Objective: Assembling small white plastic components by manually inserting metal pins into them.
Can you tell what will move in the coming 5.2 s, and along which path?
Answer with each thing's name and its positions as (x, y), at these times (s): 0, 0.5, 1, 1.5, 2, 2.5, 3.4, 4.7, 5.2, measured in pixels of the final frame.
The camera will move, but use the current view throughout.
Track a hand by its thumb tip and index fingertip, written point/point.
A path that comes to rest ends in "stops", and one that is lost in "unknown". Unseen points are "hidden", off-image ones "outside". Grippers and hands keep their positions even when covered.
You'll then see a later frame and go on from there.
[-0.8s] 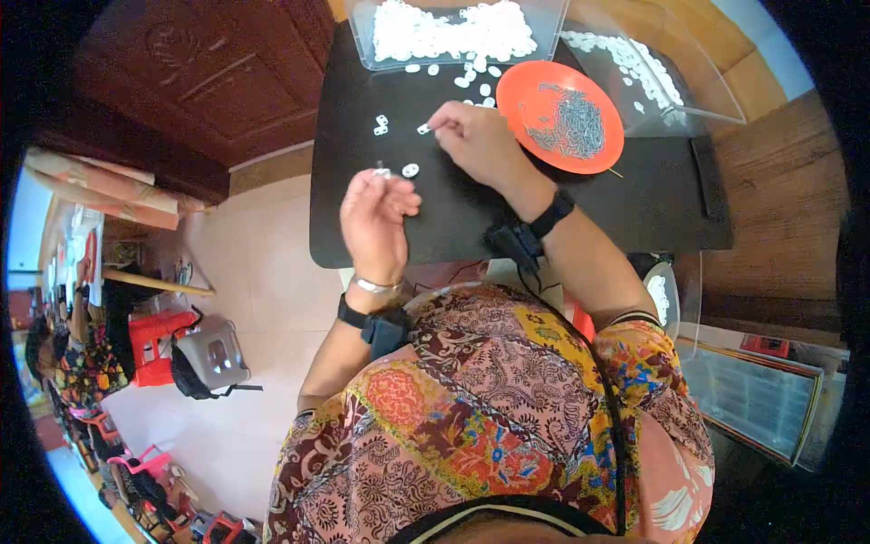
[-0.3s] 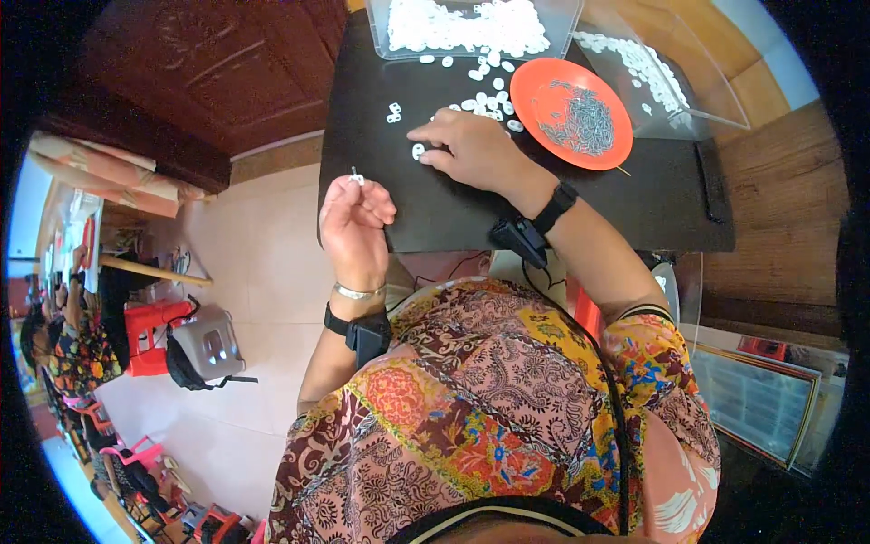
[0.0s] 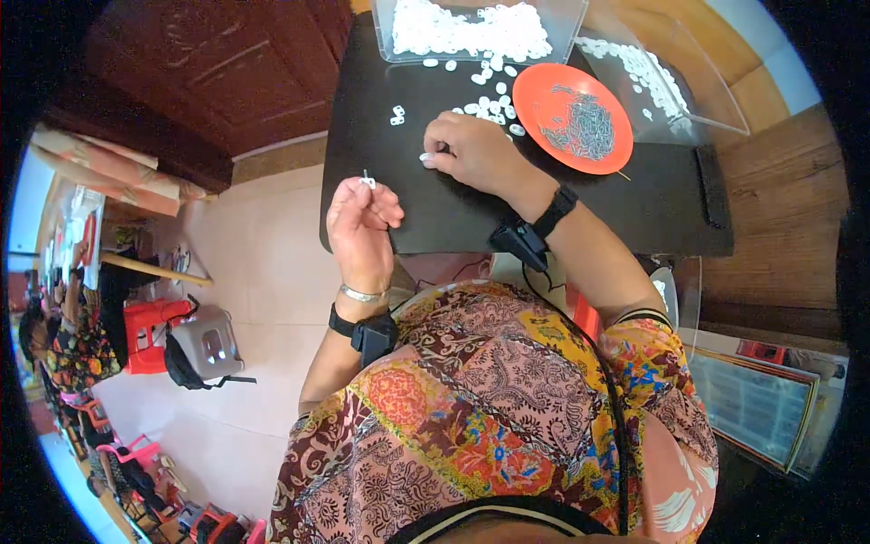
small white plastic insert with metal pin: (368, 181) (376, 180) (374, 182) (397, 177) (413, 172) (417, 173) (418, 168) (423, 178) (412, 178)
white oval plastic shell: (427, 158) (435, 168) (437, 161) (433, 146) (433, 141) (426, 153) (422, 154) (427, 172) (418, 172)
left hand: (359, 184)/(370, 188) (368, 183)/(379, 187) (364, 183)/(378, 189) (387, 177)/(399, 183) (403, 173)/(415, 181) (410, 174)/(422, 183) (410, 166)/(423, 173) (407, 171)/(430, 184) (401, 170)/(419, 182)
right hand: (431, 161)/(436, 152) (445, 168)/(446, 163) (440, 168)/(434, 159) (439, 143)/(428, 141) (438, 146)/(420, 139) (434, 158)/(422, 151) (427, 173)/(417, 154) (426, 191)/(418, 178) (421, 188)/(423, 183)

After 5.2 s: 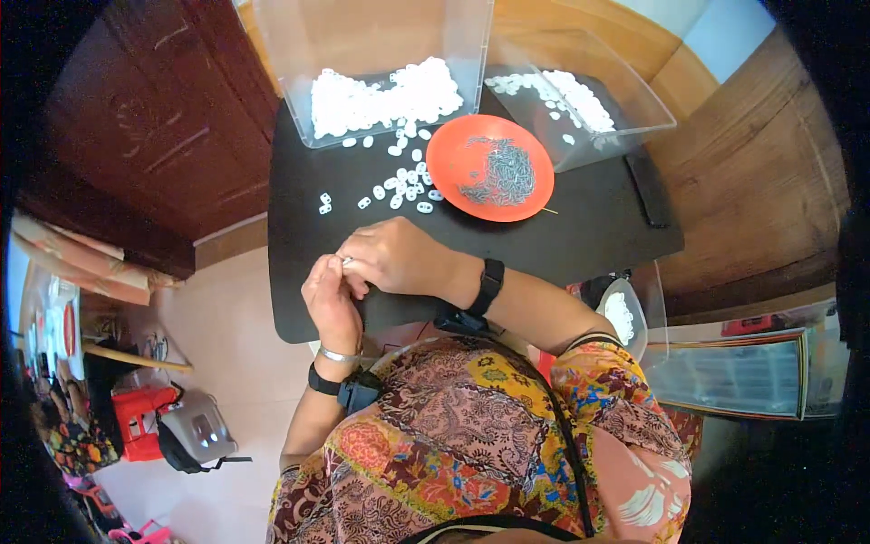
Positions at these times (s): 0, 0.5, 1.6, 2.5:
right hand: (352, 271)/(354, 266) (567, 64)/(562, 34) (421, 177)/(419, 177) (361, 264)/(359, 255)

